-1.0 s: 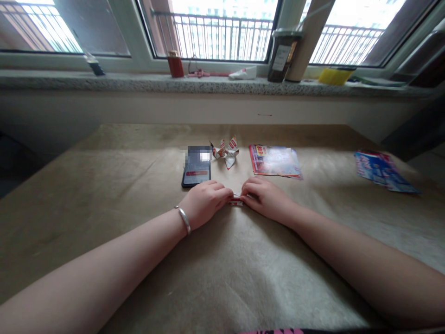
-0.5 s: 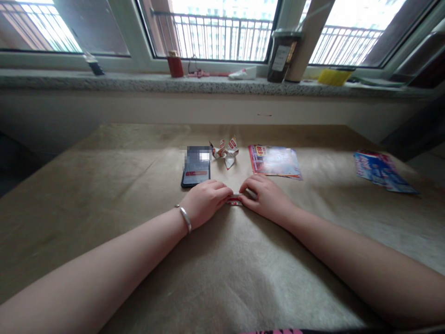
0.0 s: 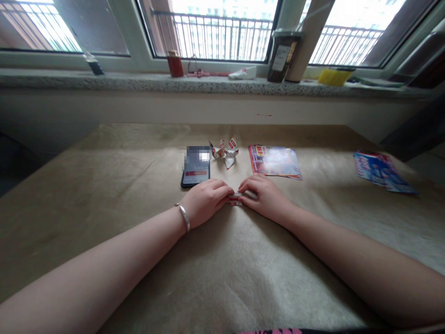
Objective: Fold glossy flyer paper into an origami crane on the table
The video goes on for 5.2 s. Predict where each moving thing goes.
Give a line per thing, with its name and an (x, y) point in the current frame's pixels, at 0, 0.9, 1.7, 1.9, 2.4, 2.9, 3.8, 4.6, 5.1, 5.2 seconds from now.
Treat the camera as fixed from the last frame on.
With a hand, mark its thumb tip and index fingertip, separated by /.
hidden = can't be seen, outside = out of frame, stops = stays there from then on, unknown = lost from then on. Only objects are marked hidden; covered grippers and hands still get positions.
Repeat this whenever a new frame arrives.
right hand: (240, 198)/(241, 196) (240, 201)/(243, 203) (241, 201)/(243, 203) (241, 200)/(241, 200) (240, 201)/(239, 199) (238, 198)/(239, 201) (239, 204)/(239, 206) (242, 200)/(241, 200) stops

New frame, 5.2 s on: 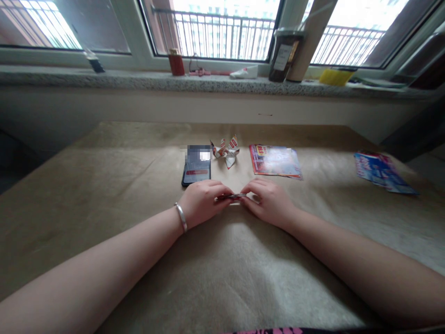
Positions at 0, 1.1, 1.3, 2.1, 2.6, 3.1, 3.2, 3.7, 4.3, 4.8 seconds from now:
glossy flyer paper origami crane: (234, 197) (238, 191) (238, 189) (234, 187) (234, 186) (234, 187) (236, 188) (233, 189) (235, 199) (235, 202)
left hand: (234, 200)/(230, 198) (231, 190)/(225, 194) (231, 190)/(224, 193) (232, 188)/(231, 192) (234, 195)/(234, 197) (235, 197)/(233, 199) (235, 196)/(235, 197) (231, 192)/(230, 197) (236, 200)/(235, 203) (237, 201)/(237, 208)
right hand: (241, 198)/(242, 199) (246, 191)/(247, 195) (247, 190)/(250, 194) (238, 197)/(243, 202) (237, 196)/(241, 201) (239, 197)/(242, 200) (239, 197)/(243, 200) (239, 196)/(240, 191) (241, 195)/(242, 194) (241, 197)/(244, 194)

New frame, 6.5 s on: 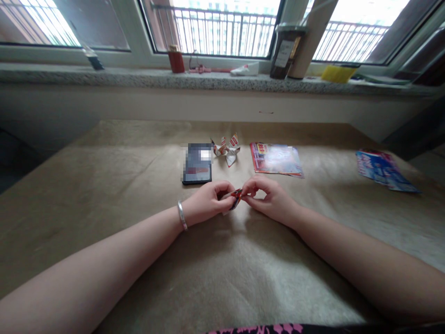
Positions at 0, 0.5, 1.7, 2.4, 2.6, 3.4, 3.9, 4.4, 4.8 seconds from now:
glossy flyer paper origami crane: (236, 198) (236, 197) (234, 192) (233, 190) (233, 190) (232, 190) (235, 190) (239, 186) (240, 186)
left hand: (237, 201)/(234, 204) (242, 201)/(236, 205) (241, 194)/(237, 197) (240, 194)/(235, 197) (240, 195)/(235, 197) (235, 195)/(236, 195) (240, 189)/(236, 196) (243, 195)/(241, 186) (240, 194)/(240, 192)

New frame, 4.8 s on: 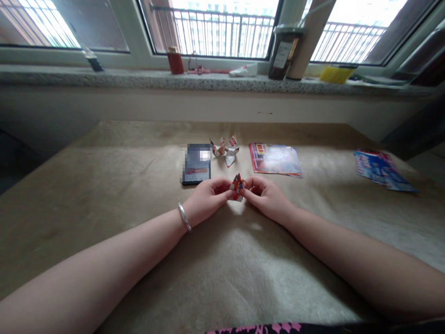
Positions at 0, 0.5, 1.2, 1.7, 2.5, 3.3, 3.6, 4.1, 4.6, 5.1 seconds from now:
left hand: (238, 194)/(238, 192) (241, 198)/(240, 200) (233, 189)/(229, 191) (234, 191)/(235, 184) (232, 185)/(231, 186) (228, 183)/(222, 185) (234, 189)/(231, 191) (231, 187)/(225, 188) (227, 182)/(220, 184) (233, 185)/(228, 182)
right hand: (238, 192)/(242, 194) (246, 185)/(246, 193) (240, 190)/(245, 192) (243, 186)/(243, 186) (245, 181)/(249, 185) (246, 181)/(252, 183) (243, 188)/(247, 185) (243, 185)/(245, 187) (247, 181)/(251, 185) (238, 186)/(241, 189)

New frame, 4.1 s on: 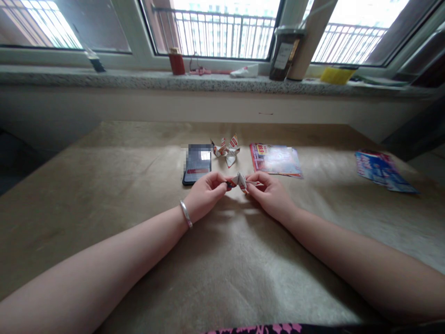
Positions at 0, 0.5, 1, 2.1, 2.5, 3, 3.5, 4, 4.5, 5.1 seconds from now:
left hand: (232, 187)/(226, 188) (228, 183)/(221, 184) (234, 185)/(228, 182) (237, 185)/(233, 192) (236, 185)/(228, 190) (233, 183)/(225, 188) (232, 182)/(226, 187) (233, 178)/(231, 187) (232, 181)/(232, 187) (230, 173)/(228, 182)
right hand: (243, 185)/(246, 187) (247, 182)/(252, 185) (239, 186)/(242, 190) (240, 187)/(242, 192) (243, 186)/(246, 192) (245, 185)/(244, 188) (246, 184)/(243, 184) (243, 179)/(243, 184) (246, 179)/(244, 180) (247, 173)/(244, 179)

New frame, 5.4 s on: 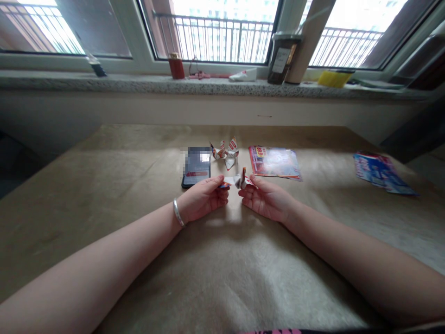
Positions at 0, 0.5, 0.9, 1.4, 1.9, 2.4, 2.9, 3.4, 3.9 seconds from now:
glossy flyer paper origami crane: (237, 182) (240, 179) (241, 177) (243, 181) (242, 190) (253, 174) (246, 162) (238, 152) (238, 150)
left hand: (226, 174)/(225, 187) (222, 175)/(220, 189) (221, 175)/(221, 184) (223, 177)/(223, 184) (224, 181)/(221, 190) (226, 184)/(225, 191) stops
right hand: (247, 176)/(244, 181) (254, 169)/(255, 178) (256, 173)/(261, 177) (256, 171)/(256, 173) (248, 187)/(244, 176) (260, 171)/(261, 171) (246, 156)/(249, 156) (241, 150)/(240, 148) (244, 149)/(245, 140)

